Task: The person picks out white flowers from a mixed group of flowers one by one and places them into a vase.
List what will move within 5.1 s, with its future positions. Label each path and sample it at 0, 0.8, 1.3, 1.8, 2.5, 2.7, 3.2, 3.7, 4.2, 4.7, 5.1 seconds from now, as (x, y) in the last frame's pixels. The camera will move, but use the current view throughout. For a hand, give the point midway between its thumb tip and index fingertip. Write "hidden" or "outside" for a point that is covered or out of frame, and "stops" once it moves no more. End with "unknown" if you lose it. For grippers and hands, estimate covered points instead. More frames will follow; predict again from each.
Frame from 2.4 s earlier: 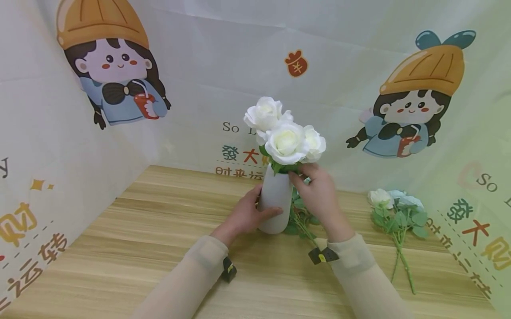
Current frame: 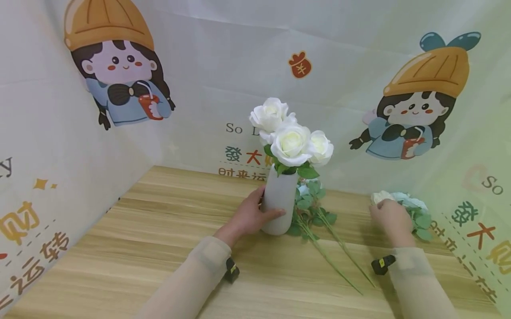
white rose with green stem: (382, 200) (388, 221) (383, 218) (376, 210) (372, 192) (370, 185) (362, 174) (350, 164) (336, 154) (350, 142) (380, 134)
right hand: (361, 208) (378, 221) (372, 221) (366, 216) (360, 200) (358, 193) (351, 180) (339, 169) (325, 161) (336, 150) (352, 141)

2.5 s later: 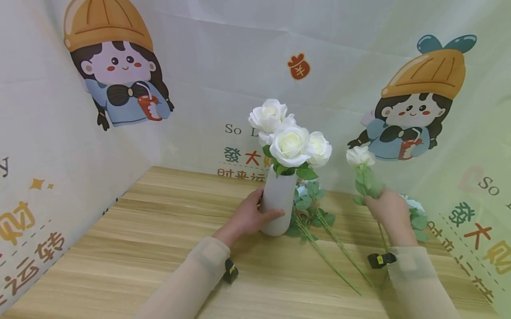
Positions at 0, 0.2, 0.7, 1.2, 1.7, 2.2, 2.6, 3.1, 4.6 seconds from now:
white rose with green stem: (370, 192) (368, 186) (361, 176) (346, 165) (333, 154) (345, 143) (371, 136) (353, 140) (308, 142)
right hand: (359, 200) (357, 193) (350, 181) (337, 170) (324, 162) (334, 151) (350, 142) (333, 146) (292, 162)

